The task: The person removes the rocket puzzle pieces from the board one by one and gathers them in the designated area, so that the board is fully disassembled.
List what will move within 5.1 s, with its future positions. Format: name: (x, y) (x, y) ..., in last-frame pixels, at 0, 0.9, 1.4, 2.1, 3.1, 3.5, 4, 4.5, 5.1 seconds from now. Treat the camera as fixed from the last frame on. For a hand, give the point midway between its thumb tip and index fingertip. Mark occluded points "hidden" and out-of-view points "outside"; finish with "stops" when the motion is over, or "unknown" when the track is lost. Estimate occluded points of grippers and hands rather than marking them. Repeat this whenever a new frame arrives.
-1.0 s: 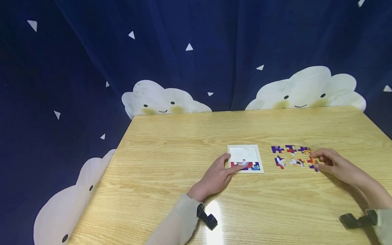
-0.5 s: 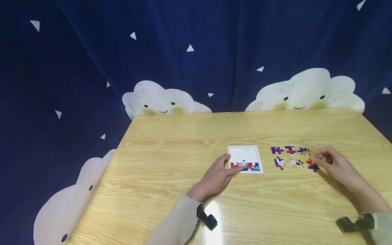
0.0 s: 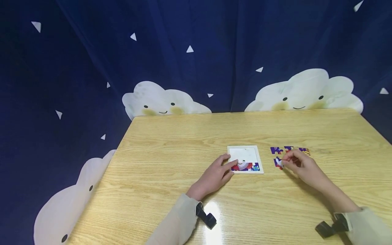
red corner puzzle piece: (236, 167) (236, 167) (235, 167) (235, 167) (236, 166) (235, 167) (237, 166) (244, 168) (256, 175)
right hand: (284, 162) (245, 164) (240, 167) (240, 166) (240, 167) (240, 165) (242, 163) (249, 166) (261, 172)

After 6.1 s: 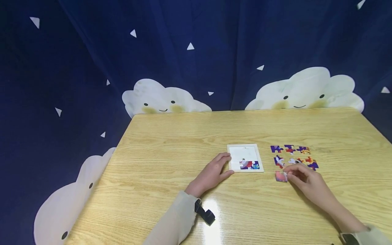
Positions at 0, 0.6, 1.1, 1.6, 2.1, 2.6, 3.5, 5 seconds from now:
right hand: (286, 174) (288, 173) (287, 174) (287, 172) (287, 173) (288, 173) (271, 167) (246, 163)

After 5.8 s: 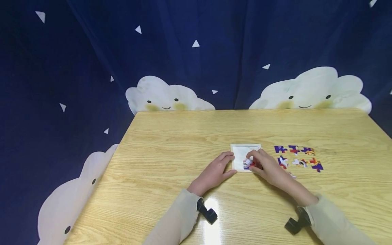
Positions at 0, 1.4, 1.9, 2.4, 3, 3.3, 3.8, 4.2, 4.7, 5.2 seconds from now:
white and purple puzzle piece: (248, 164) (251, 165) (264, 169) (277, 171) (295, 175) (301, 176) (309, 178) stops
right hand: (249, 163) (255, 160) (267, 164) (281, 166) (298, 169) (305, 170) (313, 171) (308, 171) stops

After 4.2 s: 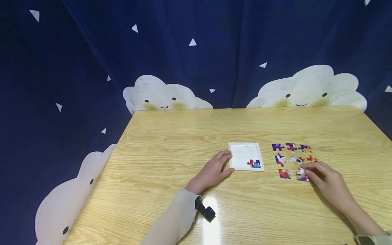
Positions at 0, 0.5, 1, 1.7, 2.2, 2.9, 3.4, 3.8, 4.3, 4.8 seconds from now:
right hand: (305, 169) (303, 168) (303, 168) (306, 168) (295, 167) (267, 164) (256, 162) (254, 163) stops

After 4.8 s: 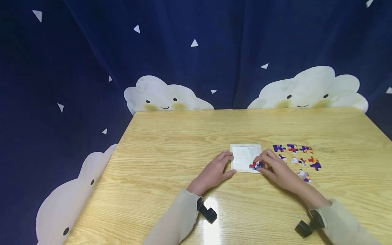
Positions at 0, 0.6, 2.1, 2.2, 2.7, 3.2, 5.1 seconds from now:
blue and red corner puzzle piece: (256, 165) (256, 165) (279, 169) (282, 170) (298, 173) (313, 176) (319, 177)
right hand: (257, 166) (259, 162) (281, 166) (284, 166) (301, 169) (316, 171) (320, 172)

